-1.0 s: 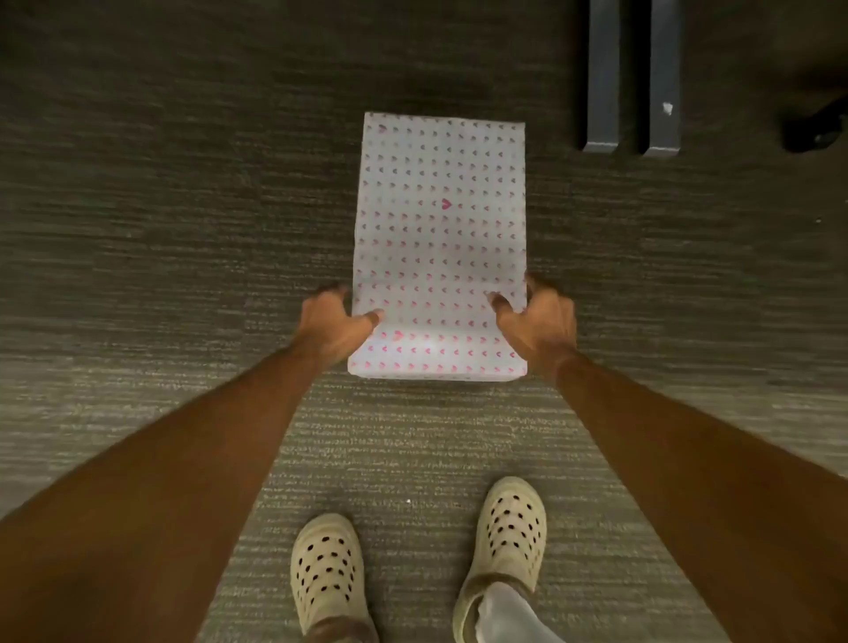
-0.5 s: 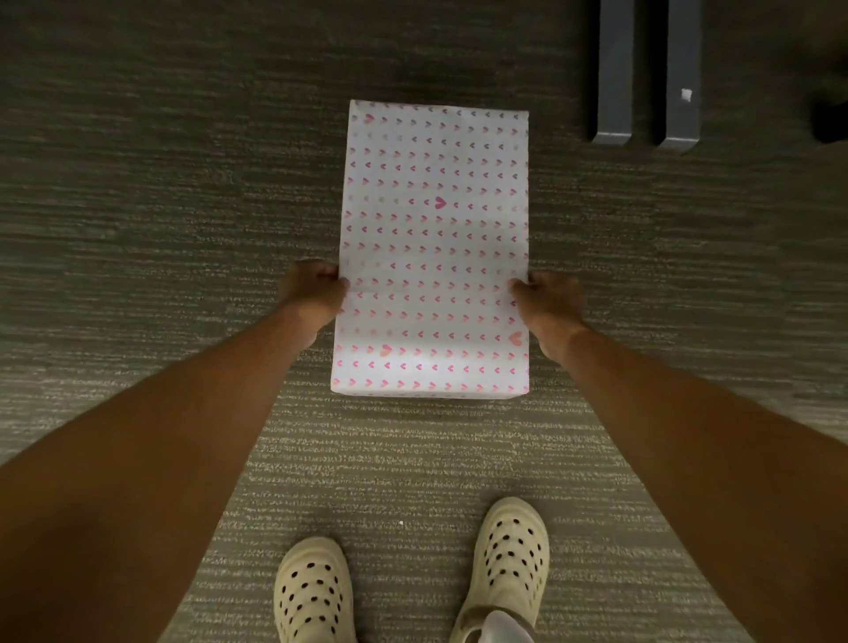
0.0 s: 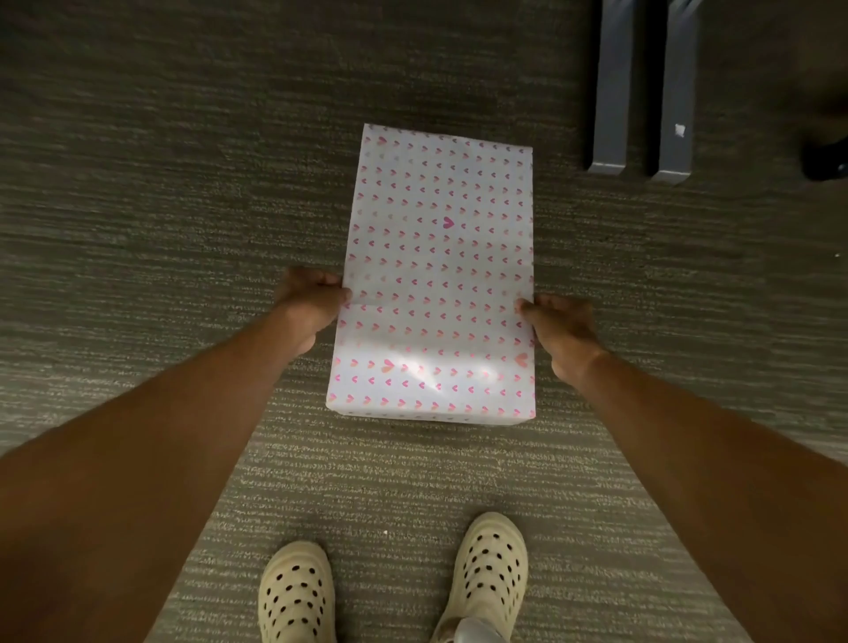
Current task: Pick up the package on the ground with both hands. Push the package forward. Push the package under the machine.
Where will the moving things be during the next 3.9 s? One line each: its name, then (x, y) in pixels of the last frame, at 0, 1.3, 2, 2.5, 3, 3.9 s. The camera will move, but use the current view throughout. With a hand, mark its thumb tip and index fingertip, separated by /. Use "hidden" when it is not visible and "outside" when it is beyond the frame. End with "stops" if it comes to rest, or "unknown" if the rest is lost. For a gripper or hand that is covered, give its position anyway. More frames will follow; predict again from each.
white package with pink hearts: (439, 274) (487, 91) (479, 69) (479, 74) stops
left hand: (347, 290)/(351, 285) (400, 94)/(400, 94) unknown
right hand: (517, 298)/(514, 300) (555, 102)/(560, 112) (542, 75)/(557, 82) (542, 83)/(554, 90) (520, 75)/(563, 28) (512, 62)/outside

